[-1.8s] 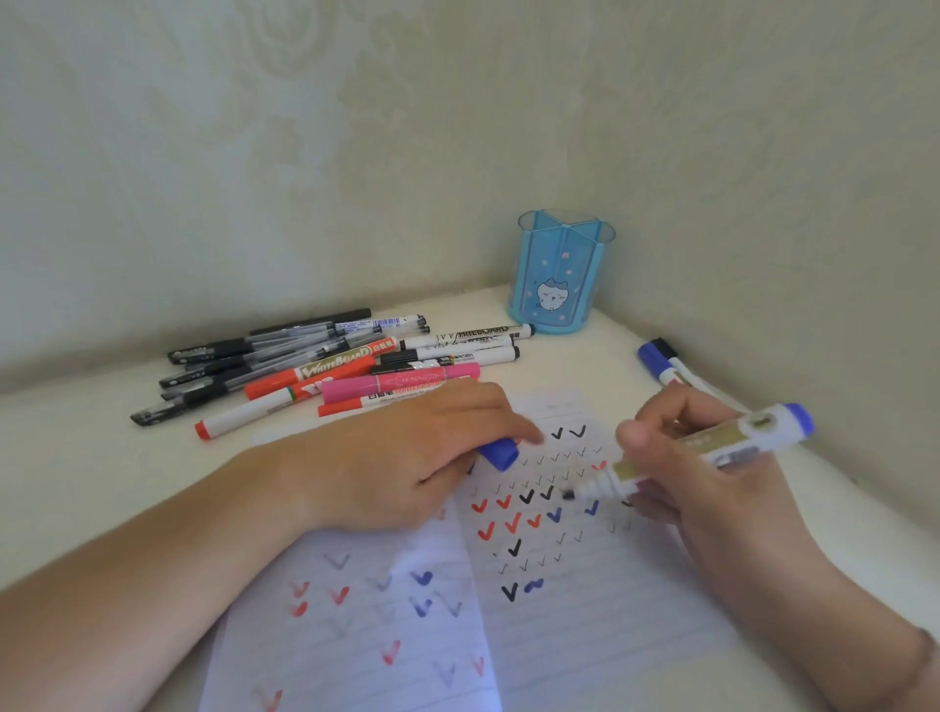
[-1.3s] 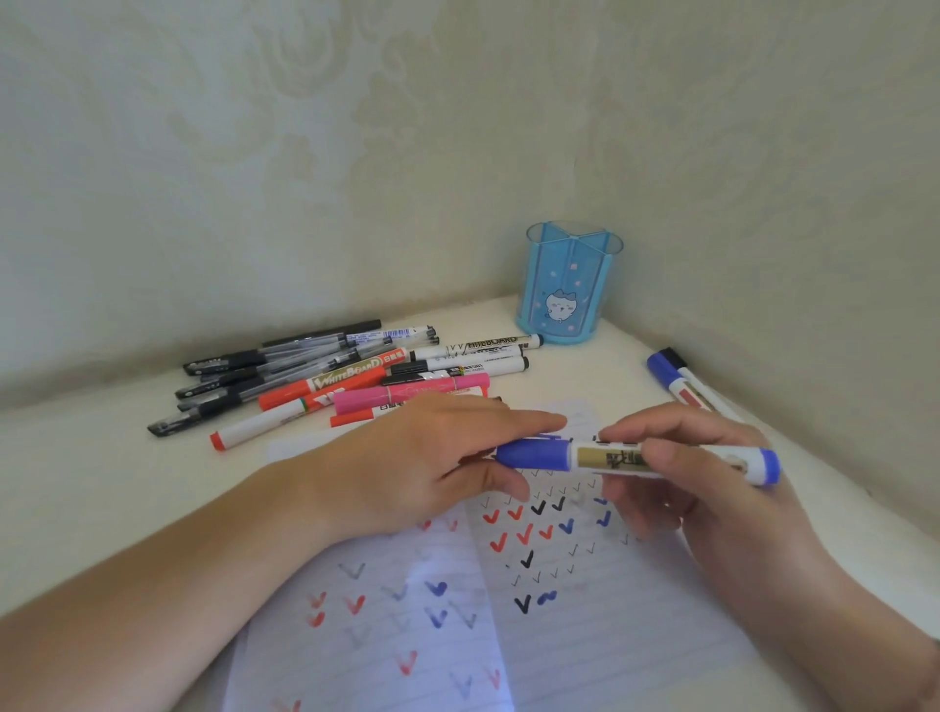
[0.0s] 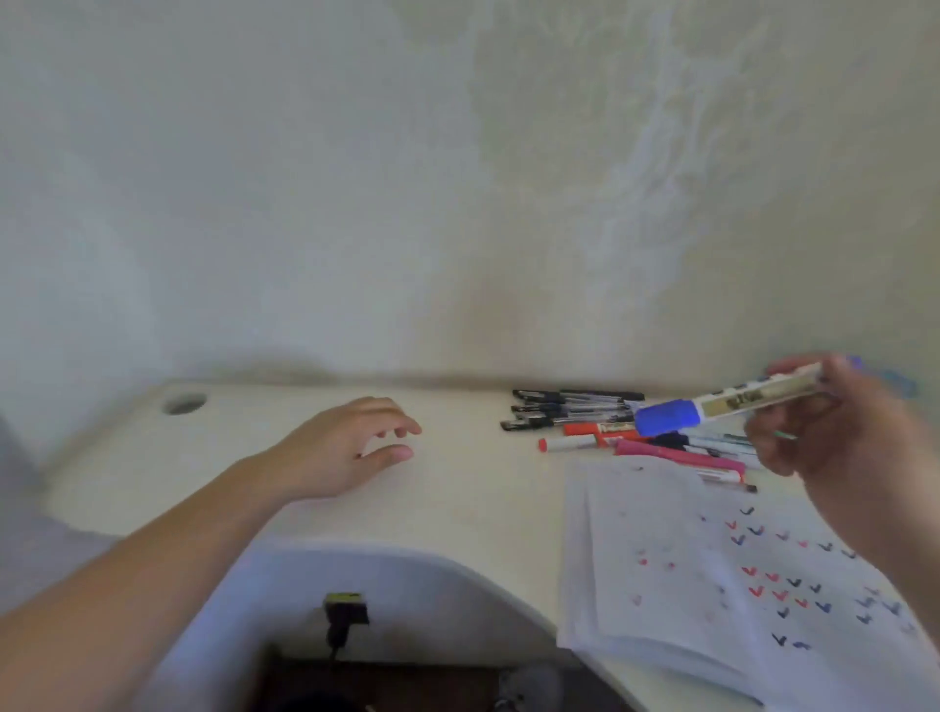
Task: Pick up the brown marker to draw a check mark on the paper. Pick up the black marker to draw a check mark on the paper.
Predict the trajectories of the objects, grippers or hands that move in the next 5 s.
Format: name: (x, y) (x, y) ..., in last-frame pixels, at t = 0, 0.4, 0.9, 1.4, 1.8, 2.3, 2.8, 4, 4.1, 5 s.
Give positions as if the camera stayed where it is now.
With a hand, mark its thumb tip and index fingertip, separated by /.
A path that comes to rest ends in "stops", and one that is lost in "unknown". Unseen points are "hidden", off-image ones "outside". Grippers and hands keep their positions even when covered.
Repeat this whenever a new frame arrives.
blue-capped marker with brown label: (746, 396) (321, 499) hidden hidden hidden hidden hidden hidden hidden hidden
white-capped black whiteboard marker: (723, 437) (723, 437) (723, 437) (723, 437) (737, 441) (845, 443) (835, 473) outside outside outside
left hand: (412, 448)/(423, 434) (219, 469)/(228, 454) (278, 426)/(290, 413) (685, 396)/(684, 381) (730, 517)/(713, 442) (825, 459)/(784, 371) (797, 448)/(787, 435) (759, 504)/(806, 521) (763, 509)/(808, 518) (832, 543)/(859, 457)
right hand: (816, 355)/(769, 383) (351, 418)/(340, 455) (418, 303)/(408, 302) (796, 437)/(776, 425) (775, 443)/(761, 428) (847, 464)/(856, 451) (852, 468)/(842, 466) (875, 579)/outside (859, 584)/(934, 635) outside/(908, 545)

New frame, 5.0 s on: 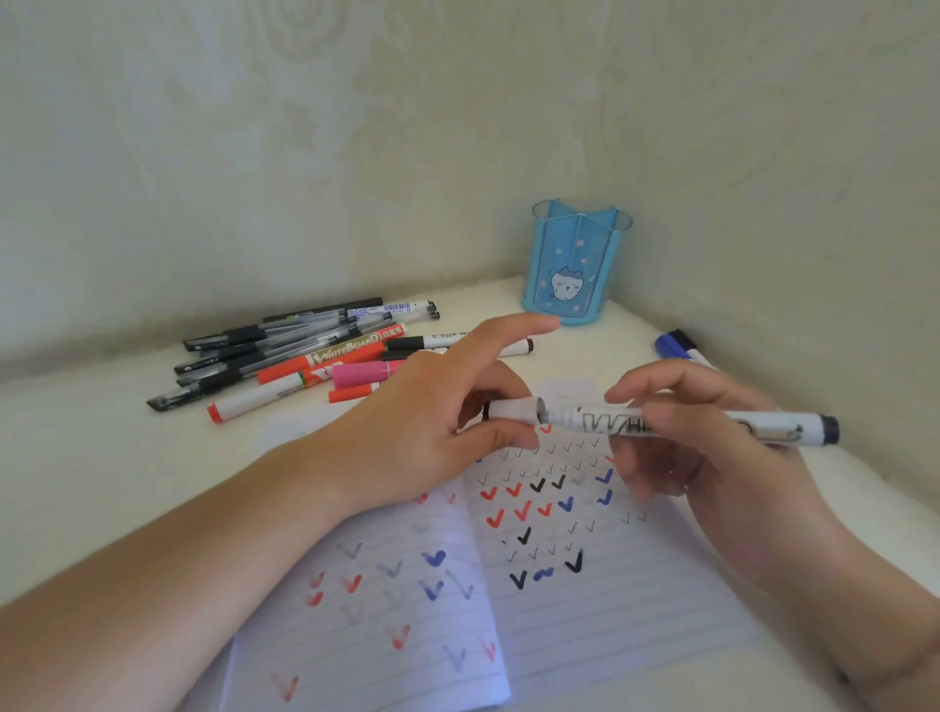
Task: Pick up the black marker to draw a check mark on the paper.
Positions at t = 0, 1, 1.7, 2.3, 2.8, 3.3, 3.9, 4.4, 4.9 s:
white-capped black whiteboard marker: (683, 424) (746, 323) (720, 360) (726, 371) stops
black-capped white marker with barcode: (444, 341) (444, 341) (444, 341) (455, 328) (547, 276) (541, 341) (583, 371) (703, 476) (704, 491)
left hand: (551, 432)/(564, 312) (565, 443)/(565, 312) (409, 334)/(422, 330) (501, 396)/(472, 307) (419, 513)/(442, 450) (549, 397)/(510, 393) (554, 401)/(537, 411) (467, 569)/(507, 466) (501, 415)/(501, 445)
right hand: (656, 420)/(618, 412) (670, 355)/(640, 350) (731, 385)/(739, 387) (493, 326)/(491, 324) (603, 254)/(601, 243) (581, 301)/(584, 323) (544, 369)/(587, 385) (606, 479)/(668, 495) (620, 496)/(684, 512)

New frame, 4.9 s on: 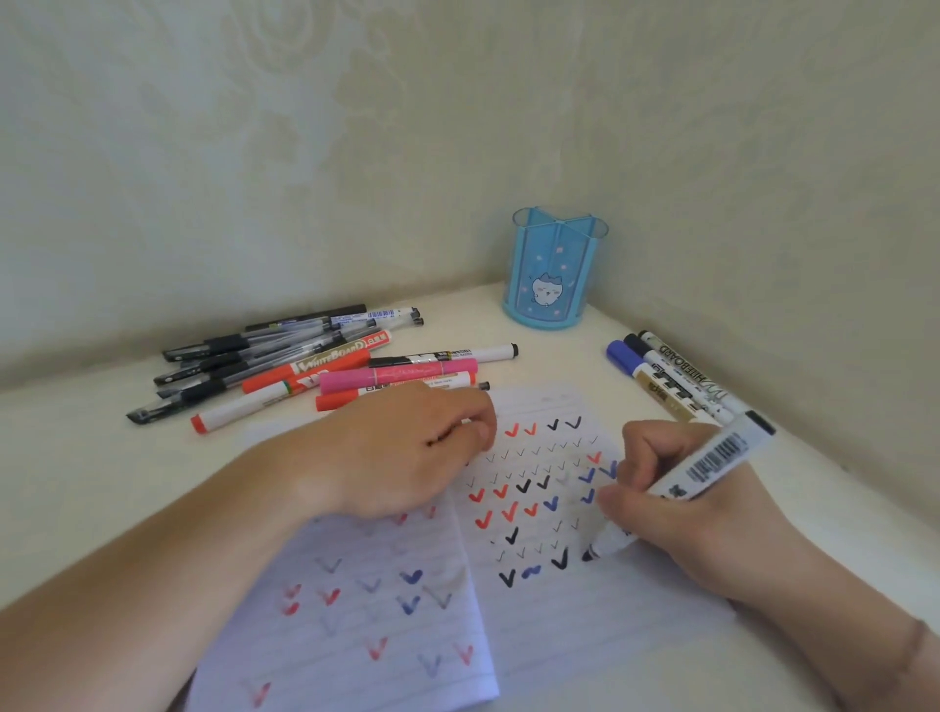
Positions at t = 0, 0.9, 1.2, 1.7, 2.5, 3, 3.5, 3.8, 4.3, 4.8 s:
black-capped white marker with barcode: (680, 486) (621, 440) (605, 448) (672, 377) hidden hidden hidden hidden hidden hidden
slim black-and-white marker with green band: (444, 357) (444, 357) (444, 357) (444, 357) (444, 357) (444, 357) (444, 357) (444, 357) (504, 303) (543, 325)
left hand: (487, 419)/(488, 448) (540, 440)/(557, 406) (535, 448)/(573, 380) (442, 451)/(452, 375) outside outside (148, 366)/(175, 326) (423, 368)/(419, 322) (486, 319)/(464, 292) (516, 348)/(501, 359)
right hand: (602, 494)/(663, 507) (614, 464)/(593, 439) (598, 465)/(577, 450) (690, 359)/(675, 368) unknown

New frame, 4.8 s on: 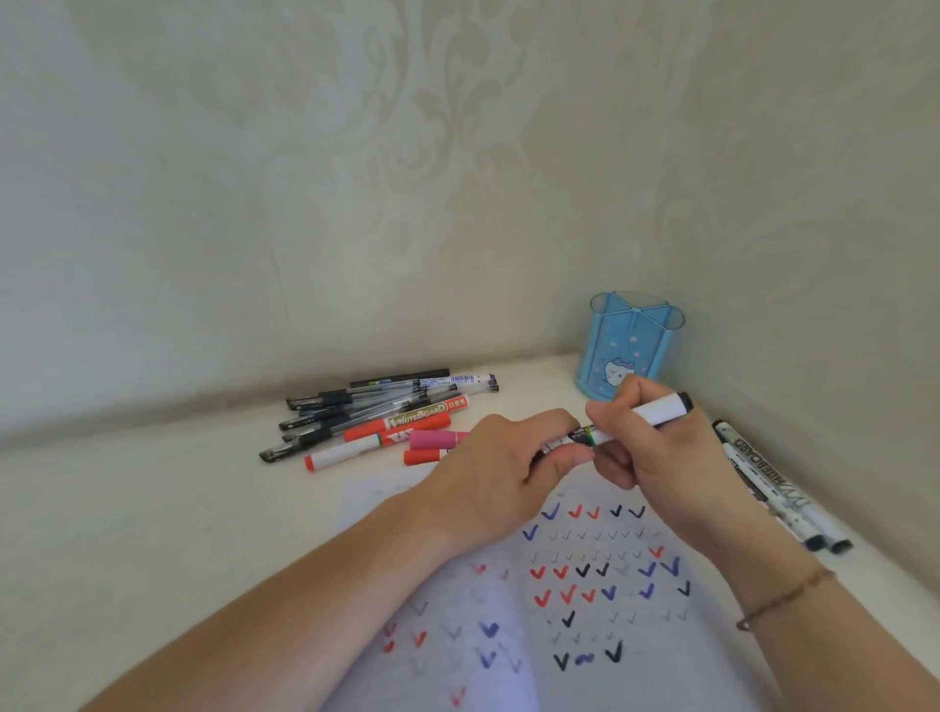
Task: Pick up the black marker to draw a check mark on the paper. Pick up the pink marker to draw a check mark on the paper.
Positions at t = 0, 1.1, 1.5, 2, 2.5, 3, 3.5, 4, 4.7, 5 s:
slim black-and-white marker with green band: (609, 427) (766, 585) (750, 594) (753, 557) (703, 546) (715, 558) (701, 475) (253, 456) hidden hidden
left hand: (583, 440)/(568, 445) (574, 506)/(593, 466) (578, 506)/(600, 479) (589, 528)/(583, 492) (605, 528)/(607, 502) (616, 541)/(623, 526) (580, 516)/(579, 432) outside outside (163, 453)/(184, 421)
right hand: (589, 401)/(628, 433) (652, 575)/(732, 611) (651, 584)/(725, 620) (698, 543)/(693, 531) (697, 547)/(672, 533) (668, 549)/(684, 560) (776, 456)/(760, 465) (367, 325)/(342, 358) outside (571, 339)/(579, 347)

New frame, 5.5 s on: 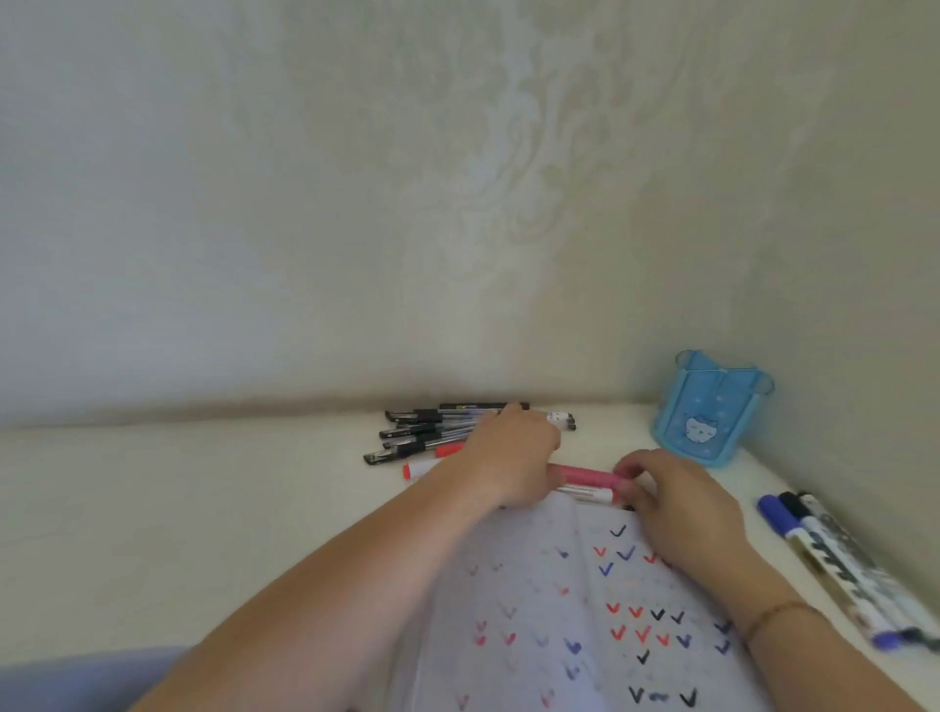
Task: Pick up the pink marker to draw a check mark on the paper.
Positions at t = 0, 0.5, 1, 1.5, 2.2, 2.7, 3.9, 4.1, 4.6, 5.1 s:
pink marker: (582, 477) (746, 530) (764, 569) (769, 567) (835, 589) (860, 628) (794, 600) (786, 607) (790, 620) (751, 613)
left hand: (558, 465)/(547, 445) (708, 549)/(689, 539) (718, 567)/(710, 566) (709, 565)/(693, 565) (732, 613)/(714, 581) (657, 545)/(664, 509) (669, 569)/(678, 538) (683, 574)/(688, 552) (698, 576)/(698, 579) (689, 597)/(674, 597)
right hand: (620, 467)/(612, 464) (698, 512)/(716, 535) (719, 542)/(772, 572) (713, 532)/(762, 574) (775, 560)/(814, 580) (766, 616)/(819, 643) (823, 614)/(784, 581) (805, 613)/(768, 579) (798, 640)/(743, 581) (762, 660)/(742, 613)

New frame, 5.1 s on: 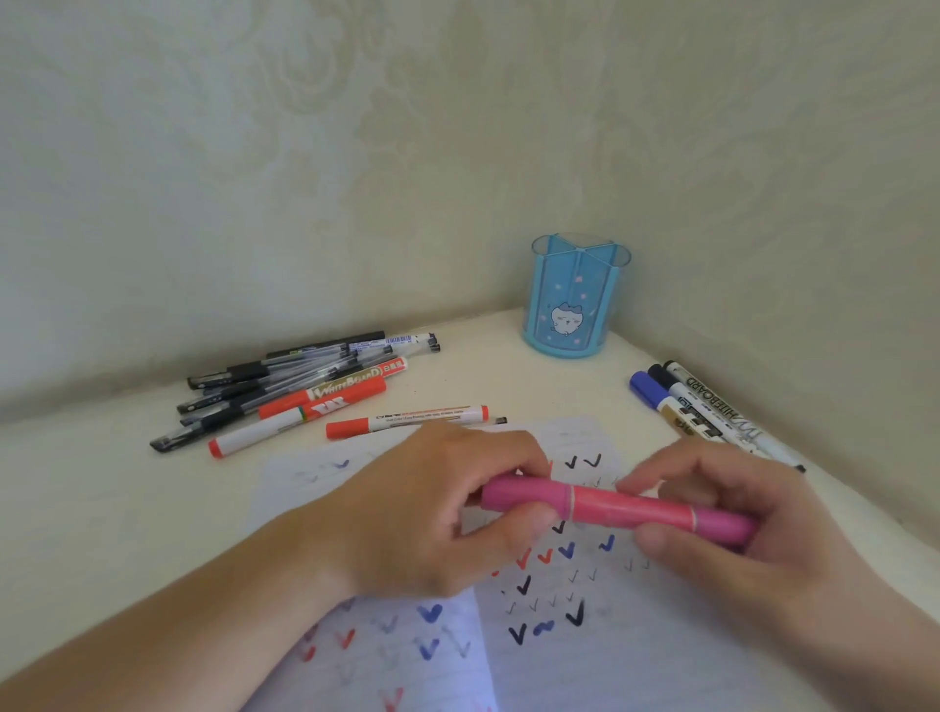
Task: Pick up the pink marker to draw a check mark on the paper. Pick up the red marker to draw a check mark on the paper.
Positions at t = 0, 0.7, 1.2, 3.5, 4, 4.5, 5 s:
pink marker: (624, 509) (564, 557) (576, 556) hidden hidden hidden hidden
slim white marker with red cap: (407, 421) (407, 421) (407, 421) (407, 421) (382, 416) (610, 391) (655, 475)
left hand: (560, 506)/(548, 509) (447, 338)/(529, 319) (459, 370)/(524, 300) (166, 393)/(184, 364) (387, 466)/(336, 479) (557, 423)/(544, 414) (588, 469)/(593, 484)
right hand: (644, 557)/(619, 506) (564, 587)/(518, 537) (574, 571)/(533, 532) (472, 298)/(468, 295) (439, 407)/(448, 401) (665, 372)/(638, 391) (593, 453)/(653, 482)

